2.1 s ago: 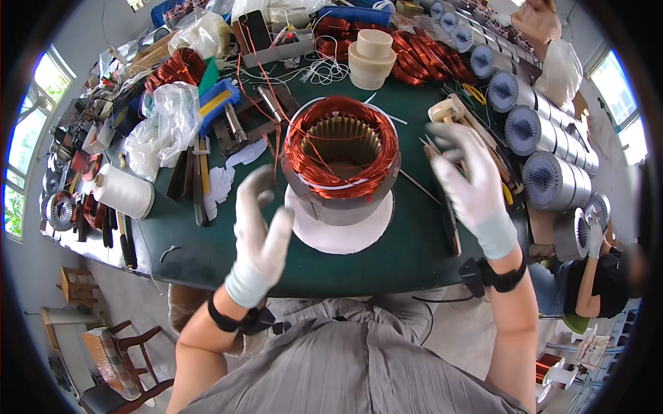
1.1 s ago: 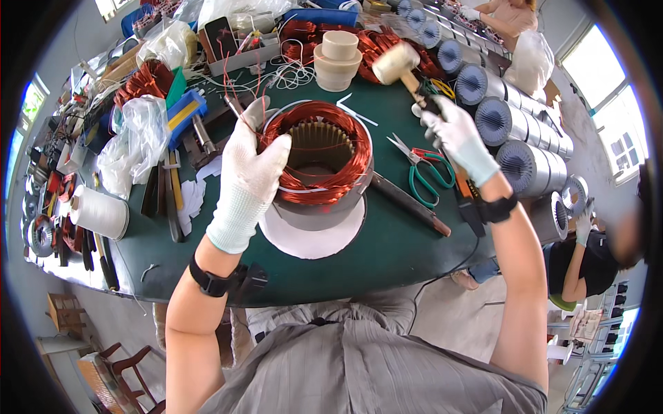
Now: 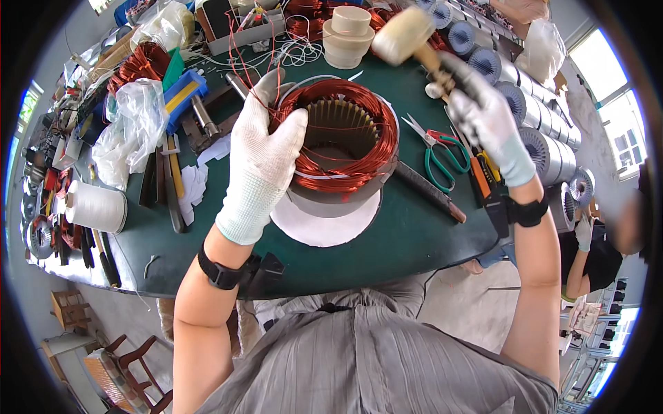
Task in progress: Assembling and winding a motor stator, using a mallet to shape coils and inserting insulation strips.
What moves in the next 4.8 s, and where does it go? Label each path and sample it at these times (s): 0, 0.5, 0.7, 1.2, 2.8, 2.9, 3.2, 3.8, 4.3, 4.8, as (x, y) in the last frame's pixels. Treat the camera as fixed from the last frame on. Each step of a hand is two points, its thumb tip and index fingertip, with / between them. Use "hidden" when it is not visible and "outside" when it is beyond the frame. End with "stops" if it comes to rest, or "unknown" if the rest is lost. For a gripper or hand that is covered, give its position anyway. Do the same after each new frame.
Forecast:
mallet with cream head and wooden handle: (416, 48) (415, 78) (430, 112) stops
stack of white insulation papers: (194, 183) (194, 183) (194, 183) (194, 183) (207, 188) (207, 189) (212, 179) (322, 251) (404, 233) (430, 184)
left hand: (299, 113)/(284, 76) (285, 98)/(291, 86) (285, 44)/(306, 80) unknown
right hand: (451, 109)/(432, 72) (447, 123)/(440, 89) (426, 165)/(425, 130) (389, 167)/(418, 87) (416, 209)/(413, 189) (422, 199)/(420, 180) (394, 227)/(387, 208) (366, 278)/(348, 253) (392, 245)/(395, 219) (422, 182)/(425, 151)

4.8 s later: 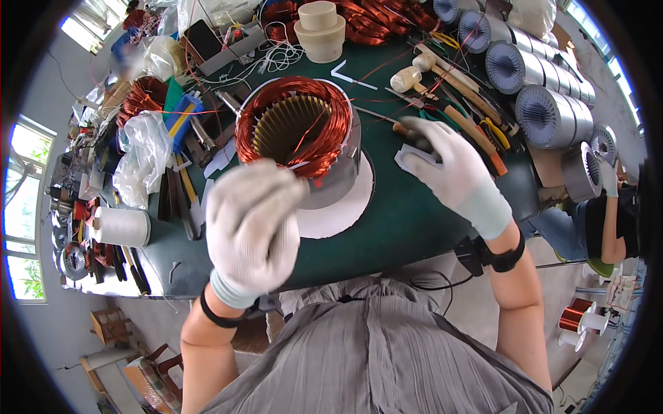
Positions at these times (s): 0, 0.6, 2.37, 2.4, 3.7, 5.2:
motor stator with copper windings: (298, 138) (304, 135) (323, 156) (324, 153) (310, 161) (315, 159)
left hand: (284, 206)/(297, 185) (349, 134)/(336, 112) (298, 136)/(303, 114) (295, 114)/(305, 94) (307, 93)/(333, 86) (306, 95)/(314, 83)
right hand: (407, 158)/(407, 125) (409, 92)/(386, 124) (412, 172)/(412, 167) (409, 171)/(410, 166) (389, 113)/(390, 118) (381, 99)/(384, 98)

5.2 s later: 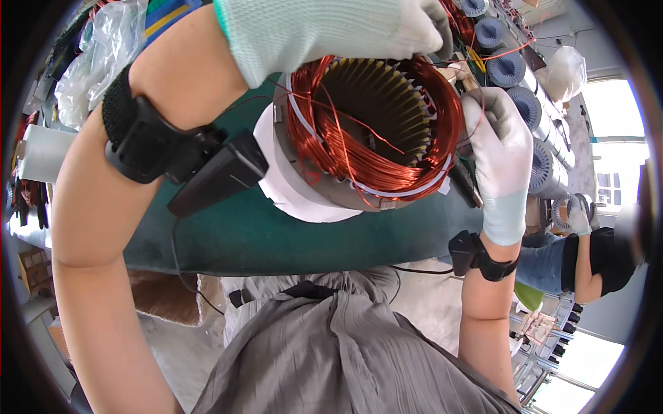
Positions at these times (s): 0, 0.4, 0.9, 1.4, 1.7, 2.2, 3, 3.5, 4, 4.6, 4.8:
motor stator with copper windings: (368, 129) (374, 135) (362, 135) (369, 126) (361, 125) (366, 135) (364, 121) (365, 114) (365, 114) (365, 114) (366, 108)
white insulation strip: hidden hidden (418, 60) (443, 70) (423, 92) (432, 103) hidden hidden hidden hidden hidden
white insulation strip: hidden hidden hidden hidden hidden hidden hidden hidden (391, 292) (368, 267) (376, 264)
left hand: (411, 51)/(418, 43) (411, 36)/(430, 37) (446, 50)/(406, 55) (454, 58)/(424, 55) (405, 59)/(419, 43) (433, 61)/(433, 55) (422, 56)/(412, 55) (293, 67)/(290, 19) (337, 282)/(393, 294) (332, 177)/(393, 126) (338, 183)/(382, 138)
right hand: (464, 101)/(459, 99) (465, 89)/(460, 91) (452, 78)/(448, 72) (455, 77)/(450, 74) (452, 86)/(446, 75) (464, 99)/(455, 75) (423, 180)/(430, 165) (437, 170)/(436, 160) (398, 291)/(408, 282) (393, 264)/(394, 260) (406, 251)/(420, 248)

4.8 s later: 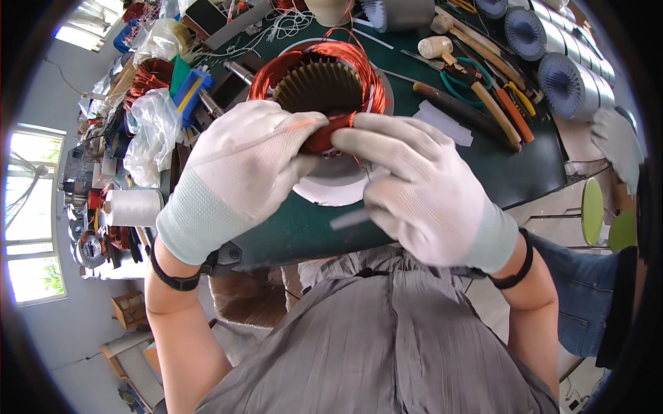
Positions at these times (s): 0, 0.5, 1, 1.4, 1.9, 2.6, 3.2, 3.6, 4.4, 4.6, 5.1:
motor stator with copper windings: (321, 103) (322, 99) (333, 103) (330, 116) (331, 118) (327, 122) (357, 118) (364, 119) (369, 117) (358, 119) (329, 127)
white insulation strip: (351, 219) (383, 161) (388, 85) (384, 70) (379, 51) (409, 87) (369, 40) (380, 51) (399, 72) (375, 72) hidden
left hand: (305, 164)/(319, 121) (343, 136)/(340, 106) (344, 89)/(341, 88) (332, 42)/(339, 44) (285, 46)/(278, 44) (297, 63)/(291, 53) (315, 49)/(331, 45) (336, 51)/(348, 35) (341, 44)/(341, 42) (327, 44)/(325, 37) (346, 67)/(336, 57)
right hand: (387, 206)/(389, 197) (414, 158)/(417, 153) (402, 88)/(405, 92) (385, 76)/(392, 79) (386, 55)/(391, 58) (399, 63)/(406, 63) (385, 47)/(391, 46) (390, 34)/(378, 32) (420, 63)/(411, 56) (395, 63)/(383, 48) (478, 126)/(475, 124)

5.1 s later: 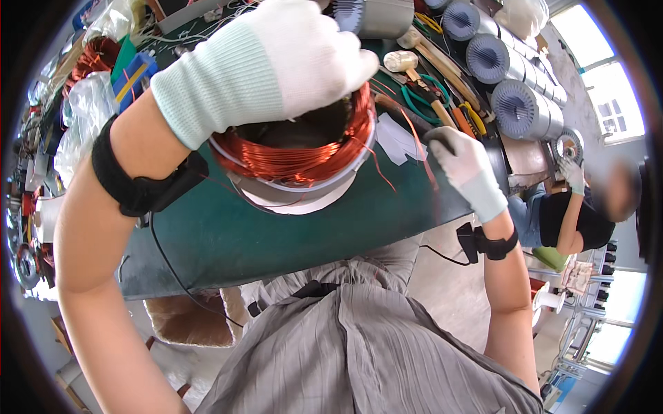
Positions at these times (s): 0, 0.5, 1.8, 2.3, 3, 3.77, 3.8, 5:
motor stator with copper windings: (293, 135) (298, 122) (291, 123) (300, 117) (302, 116) (314, 110) (314, 110) (316, 135)
white insulation strip: hidden (374, 137) (377, 247) (377, 197) (374, 124) (409, 128) (408, 127) hidden
left hand: (332, 71)/(323, 59) (247, 186)/(249, 133) (262, 180)/(288, 139) (305, 169)/(323, 135) (297, 50)/(303, 42) (378, 23)/(381, 28) (368, 26)/(370, 26) (315, 46)/(331, 31)
right hand: (436, 143)/(431, 140) (388, 154)/(396, 144) (388, 254)/(377, 234) (354, 238)/(352, 229) (390, 117)/(397, 123) (400, 88)/(405, 98) (400, 89)/(406, 99) (363, 54)/(369, 58)

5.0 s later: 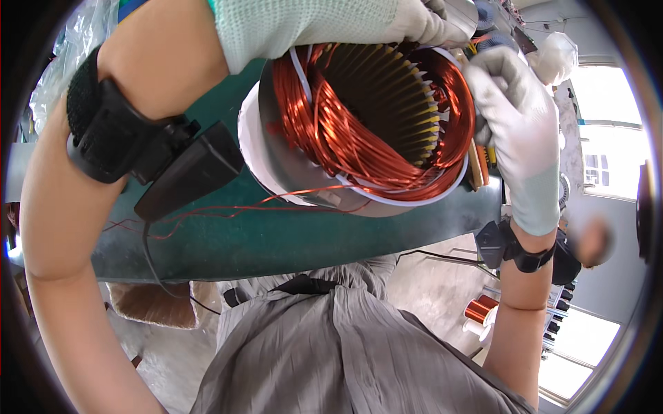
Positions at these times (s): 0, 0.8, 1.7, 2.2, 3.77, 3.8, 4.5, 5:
motor stator with copper windings: (368, 124) (372, 120) (332, 101) (412, 120) (359, 104) (354, 105) (356, 108) (361, 112)
white insulation strip: hidden hidden hidden (455, 144) (228, 7) (221, 52) outside outside
left hand: (416, 33)/(433, 25) (409, 38)/(413, 24) (438, 37)/(413, 40) (283, 223)/(328, 190) (213, 34)/(207, 23) (198, 62)/(191, 54) outside outside
right hand: (463, 66)/(457, 69) (470, 93)/(460, 86) (423, 145)/(425, 126) (447, 145)/(449, 134) (426, 46)/(410, 25) (420, 40)/(404, 20) (385, 30)/(394, 15) (414, 27)/(406, 23)

